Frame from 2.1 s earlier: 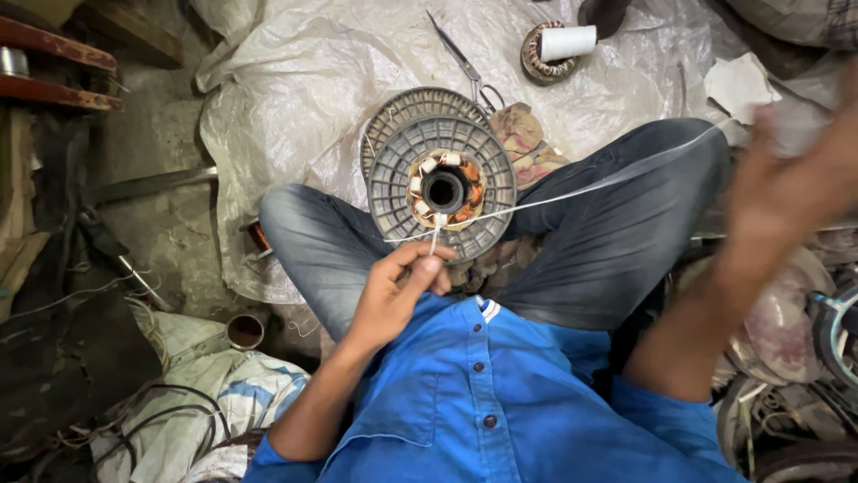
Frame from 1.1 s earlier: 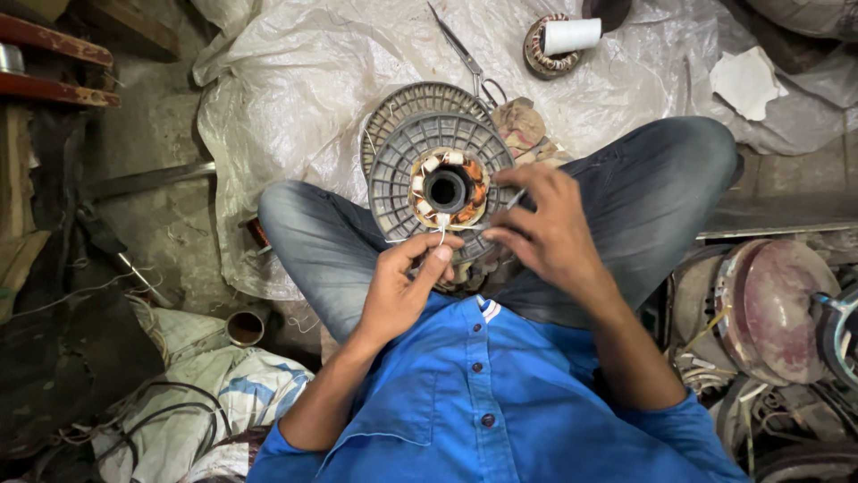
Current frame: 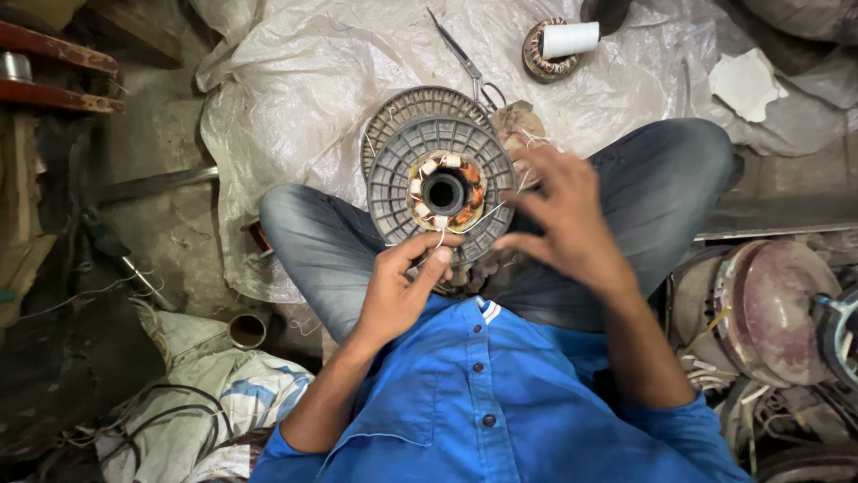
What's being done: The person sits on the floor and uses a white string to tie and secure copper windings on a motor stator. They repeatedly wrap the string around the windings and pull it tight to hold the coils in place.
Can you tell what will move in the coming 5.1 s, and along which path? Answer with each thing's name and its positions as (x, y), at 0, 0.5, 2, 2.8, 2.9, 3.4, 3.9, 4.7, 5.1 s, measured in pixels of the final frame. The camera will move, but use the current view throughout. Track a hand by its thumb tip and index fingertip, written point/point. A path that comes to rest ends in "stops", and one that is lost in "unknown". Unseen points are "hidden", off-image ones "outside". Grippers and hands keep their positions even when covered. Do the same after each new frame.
white string: (483, 217) (514, 205) (511, 217) (520, 195) (524, 194) (528, 187) (493, 194) (474, 184) (479, 181)
left hand: (446, 253)/(458, 244) (433, 253)/(444, 242) (441, 256)/(452, 248) (433, 257)/(442, 245) (428, 247)/(435, 233) (457, 229)/(464, 212) (454, 228)/(452, 208) (448, 227)/(442, 211) (451, 223)/(441, 214)
right hand: (513, 241)/(524, 198) (647, 158)/(674, 131) (530, 219)/(539, 210) (573, 179)/(589, 177) (621, 156)/(634, 156) (473, 244)/(465, 231) (474, 233)/(479, 226) (457, 217)/(459, 205) (459, 208)/(465, 193)

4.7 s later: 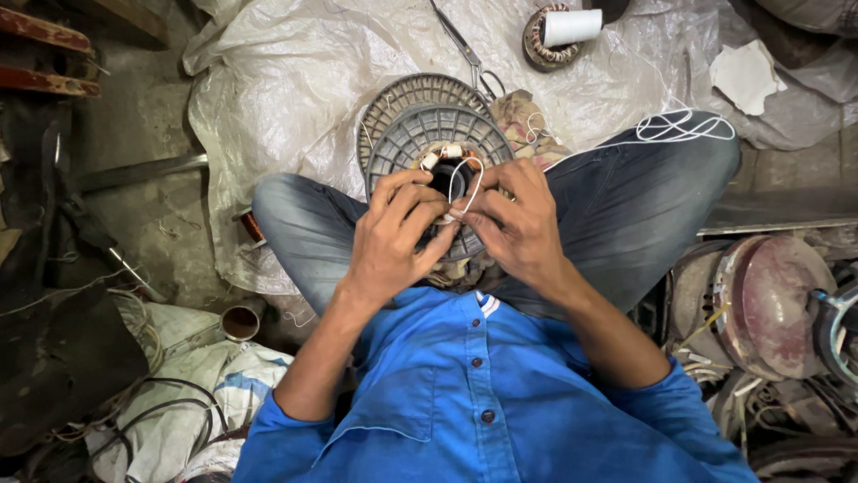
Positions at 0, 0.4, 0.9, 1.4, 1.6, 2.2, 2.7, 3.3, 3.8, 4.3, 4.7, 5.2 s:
white string: (477, 181) (482, 179) (472, 171) (487, 214) (506, 206) (543, 191) (525, 195) (530, 210) (536, 191) (537, 217) (544, 232) (492, 248)
left hand: (450, 225)/(444, 209) (453, 221)/(443, 212) (454, 225)/(456, 210) (452, 224)/(451, 207) (452, 226)/(450, 208) (450, 226)/(448, 208) (437, 231)/(445, 209) (436, 234)/(440, 215) (429, 233)/(438, 212) (466, 289)/(474, 265) (466, 281)/(465, 263) (392, 277)/(394, 277)
right hand: (459, 214)/(462, 202) (461, 206)/(468, 191) (460, 193)/(467, 180) (491, 234)/(500, 215) (513, 215)/(524, 202) (677, 148)/(700, 149) (482, 256)/(489, 243) (454, 281)/(446, 272) (446, 285)/(441, 276) (492, 295)/(496, 284) (617, 191)/(630, 191) (540, 239)/(547, 231)

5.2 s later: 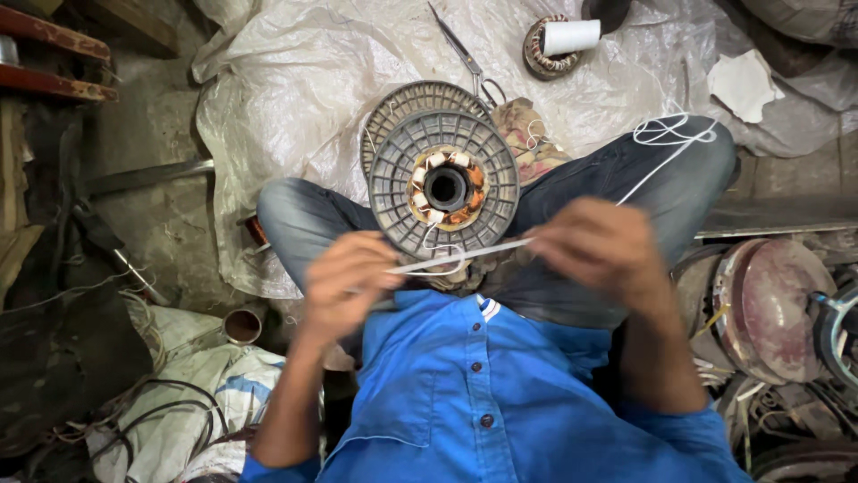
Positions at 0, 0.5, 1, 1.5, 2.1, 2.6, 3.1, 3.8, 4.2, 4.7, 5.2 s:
white string: (489, 250) (538, 219) (437, 189) (392, 207) (403, 213) (446, 246) (448, 245) (441, 224) (383, 233) (455, 288) (434, 234)
left hand: (391, 277)/(393, 277) (430, 290)/(412, 243) (238, 216)/(210, 199) (151, 219)/(171, 225) (301, 217)/(307, 215) (417, 254)/(417, 241) (449, 272)/(440, 232) (432, 262)/(416, 222) (267, 235)/(283, 224) (431, 332)/(414, 329) (448, 283)/(434, 257)
right hand: (537, 240)/(544, 232) (453, 279)/(457, 267) (539, 211)/(547, 201) (534, 198)/(543, 191) (520, 212)/(527, 203) (472, 251)/(479, 239) (467, 258)/(469, 244) (469, 263)/(473, 249) (537, 218)/(541, 207) (564, 176)/(560, 155) (499, 253)/(485, 238)

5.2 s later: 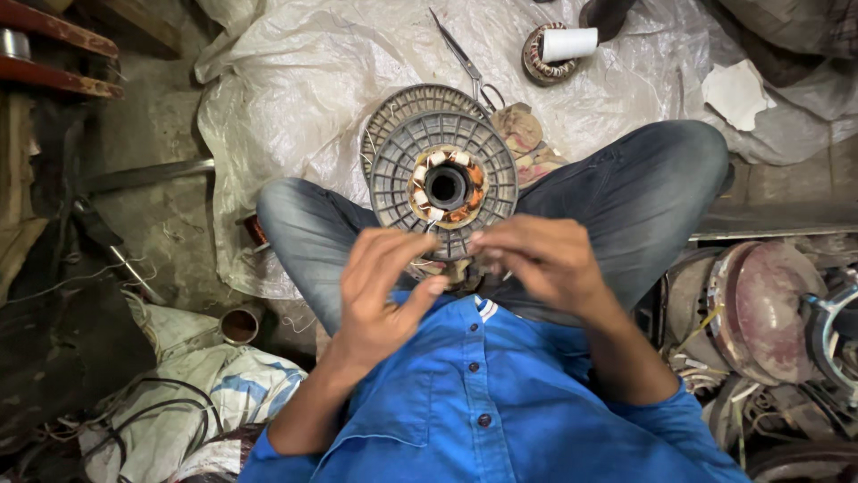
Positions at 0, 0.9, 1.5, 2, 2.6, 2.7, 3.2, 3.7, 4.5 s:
white string: (433, 232) (431, 227) (421, 240) (422, 239) (427, 229) (449, 243) (466, 229) (459, 249) (536, 181)
left hand: (446, 281)/(432, 255) (449, 238)/(442, 225) (446, 238)/(431, 205) (446, 234)/(430, 200) (451, 259)/(454, 244) (453, 262)/(455, 244) (464, 268)/(473, 266) (451, 262)/(472, 264) (448, 286)/(453, 284)
right hand: (496, 253)/(482, 238) (499, 229)/(500, 222) (498, 195)/(497, 194) (468, 217)/(463, 205) (483, 225)/(487, 195) (471, 265)/(471, 237) (506, 227)/(506, 217) (487, 267)/(476, 250) (820, 116)/outside

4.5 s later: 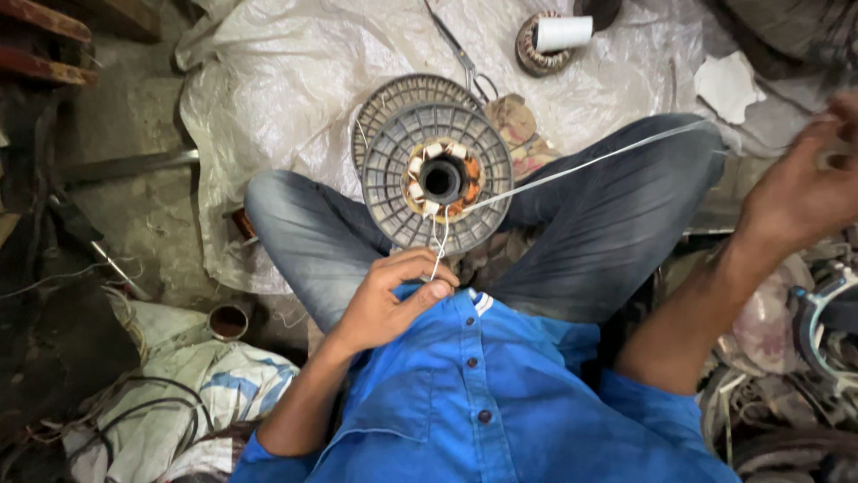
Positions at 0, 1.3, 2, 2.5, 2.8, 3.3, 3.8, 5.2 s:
white string: (536, 182) (549, 190) (546, 196) (545, 193) (578, 175) (541, 195) (551, 189) (543, 181)
left hand: (448, 287)/(453, 286) (453, 292)/(459, 284) (452, 293)/(462, 283) (446, 287)/(453, 279) (454, 290)/(461, 278) (445, 282)/(451, 276) (440, 280)/(447, 269) (440, 286)/(446, 267)
right hand: (819, 119)/(856, 93) (761, 129)/(773, 125) (686, 132)/(702, 118) (770, 120)/(789, 127) (494, 234)/(504, 205) (556, 236)/(564, 171) (657, 163)/(670, 167) (526, 259)/(528, 240)

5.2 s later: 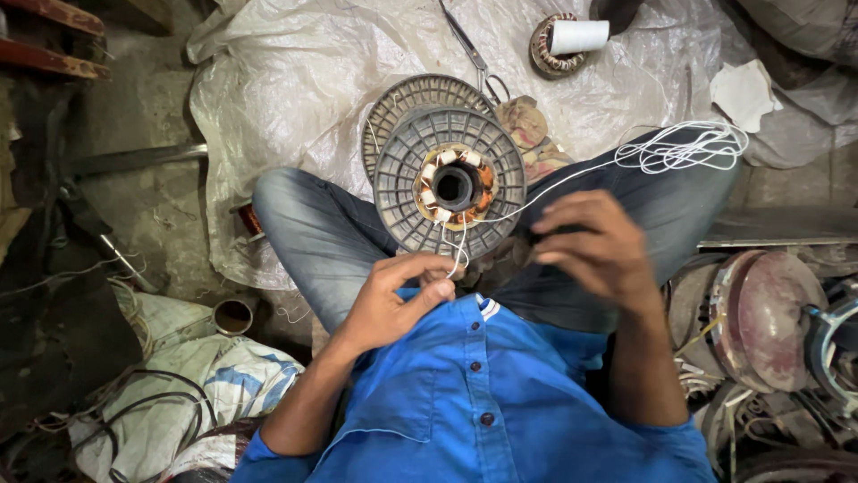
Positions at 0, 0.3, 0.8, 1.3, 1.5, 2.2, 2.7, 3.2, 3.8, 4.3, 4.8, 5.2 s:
white string: (556, 184) (580, 177) (578, 187) (555, 175) (492, 231) (553, 237) (565, 228) (562, 221) (559, 221) (563, 224) (564, 230) (555, 223)
left hand: (448, 288)/(454, 268) (454, 290)/(460, 271) (452, 289)/(461, 269) (449, 269)/(460, 257) (456, 264)/(464, 249) (452, 258)/(449, 246) (511, 240)/(514, 235) (502, 234)/(502, 230) (521, 293)/(521, 294) (496, 273)/(496, 270) (472, 224)/(467, 219) (515, 290)/(514, 288)
right hand: (536, 263)/(539, 243) (500, 239)/(512, 223) (485, 249)/(496, 227) (555, 197)/(562, 183) (490, 243)/(501, 230) (519, 369)/(521, 356) (527, 370)/(527, 357) (523, 366)/(525, 355) (515, 358)/(516, 351) (518, 355)/(522, 347) (510, 365)/(508, 356) (504, 351)/(505, 333)

